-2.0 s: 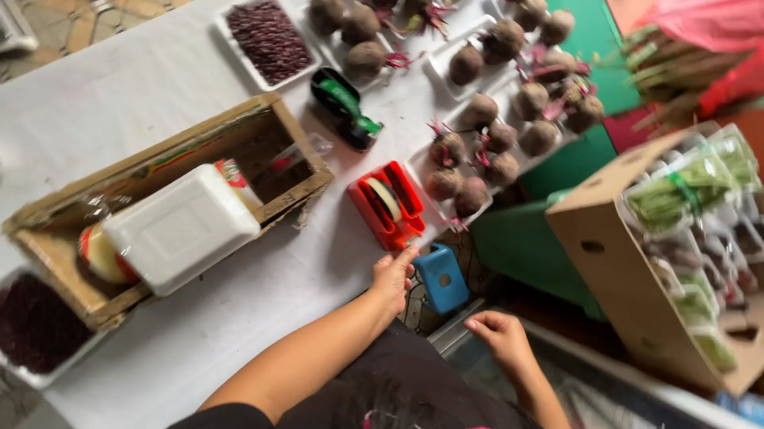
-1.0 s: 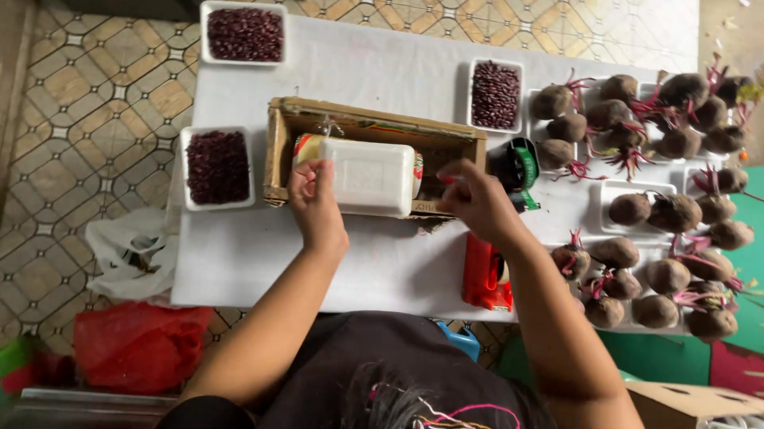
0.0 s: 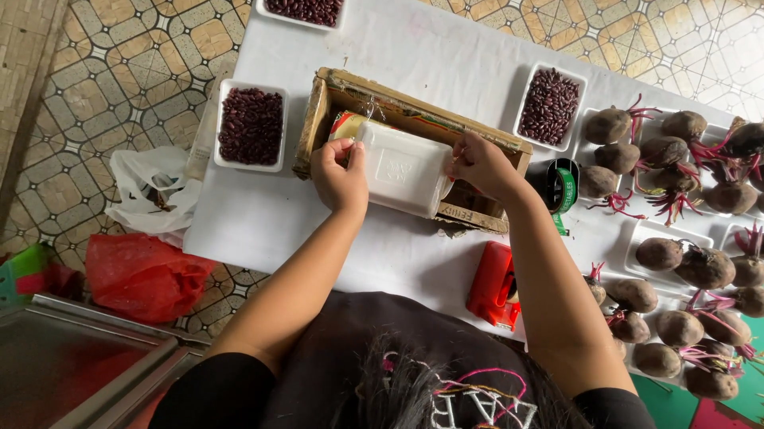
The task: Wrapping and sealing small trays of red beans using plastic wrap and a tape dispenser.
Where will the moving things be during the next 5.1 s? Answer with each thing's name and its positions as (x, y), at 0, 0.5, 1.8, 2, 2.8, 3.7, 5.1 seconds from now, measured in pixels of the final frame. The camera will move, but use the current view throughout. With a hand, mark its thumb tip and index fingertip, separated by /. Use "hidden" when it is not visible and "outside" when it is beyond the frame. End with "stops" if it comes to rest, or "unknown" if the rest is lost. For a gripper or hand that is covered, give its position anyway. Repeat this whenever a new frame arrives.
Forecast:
left hand: (360, 146)/(350, 148) (358, 150)/(343, 151) (371, 157)/(351, 150) (373, 157)/(353, 150) (430, 214)/(428, 200) (478, 338)/(492, 337) (493, 275)/(489, 273)
right hand: (448, 171)/(455, 155) (449, 175)/(457, 155) (454, 184)/(452, 162) (452, 184)/(451, 163) (528, 318)/(525, 315) (496, 390)/(492, 395) (495, 337)/(498, 331)

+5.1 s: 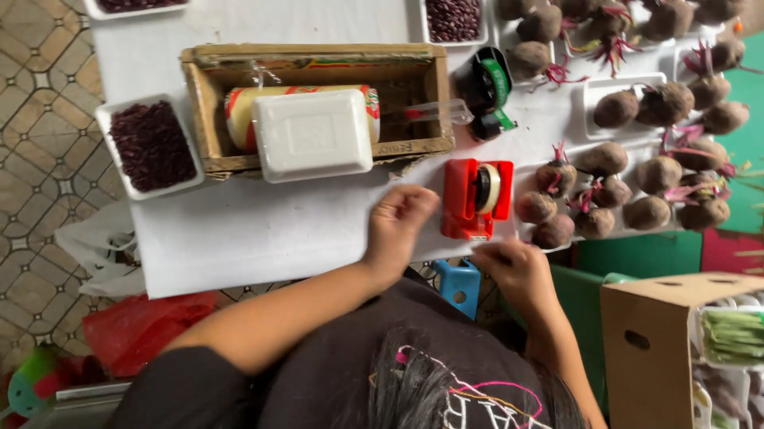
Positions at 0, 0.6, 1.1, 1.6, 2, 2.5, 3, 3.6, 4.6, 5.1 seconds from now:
white foam tray of red beans: (313, 135) (313, 138) (313, 139) (314, 137) (317, 137) (320, 143) (306, 106) (317, 172) outside outside
left hand: (441, 199)/(436, 198) (274, 165)/(272, 166) (282, 162)/(278, 166) (279, 165)/(256, 175) (264, 169)/(260, 165) (270, 181)/(267, 170) (201, 124)/(239, 128) (252, 178)/(259, 119) (130, 165)/(88, 168) (197, 148)/(106, 129)
right hand: (473, 259)/(475, 252) (361, 158)/(356, 124) (362, 156)/(358, 125) (363, 158)/(367, 118) (369, 132)/(378, 107) (367, 153)/(374, 123) (369, 121)/(379, 87) (415, 143)/(384, 136) outside (409, 42)/(416, 17)

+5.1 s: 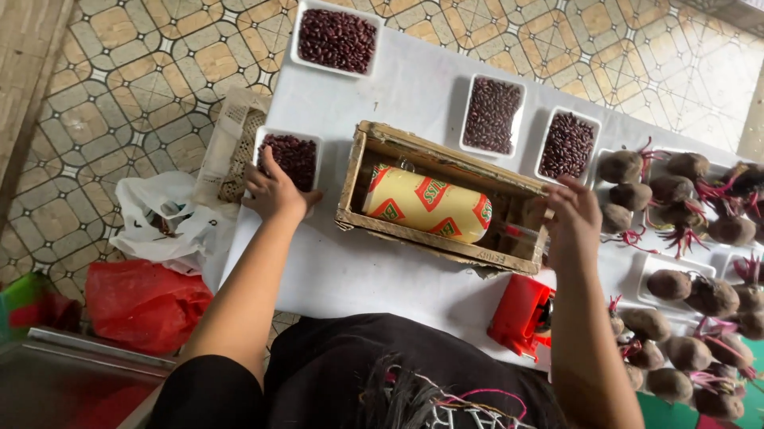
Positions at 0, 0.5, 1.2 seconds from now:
white foam tray of red beans: (288, 164) (301, 265) (423, 277)
left hand: (324, 192)/(264, 152) (299, 317)/(286, 259) (394, 312)/(436, 266)
right hand: (550, 193)/(561, 176) (426, 291)/(419, 280) unknown

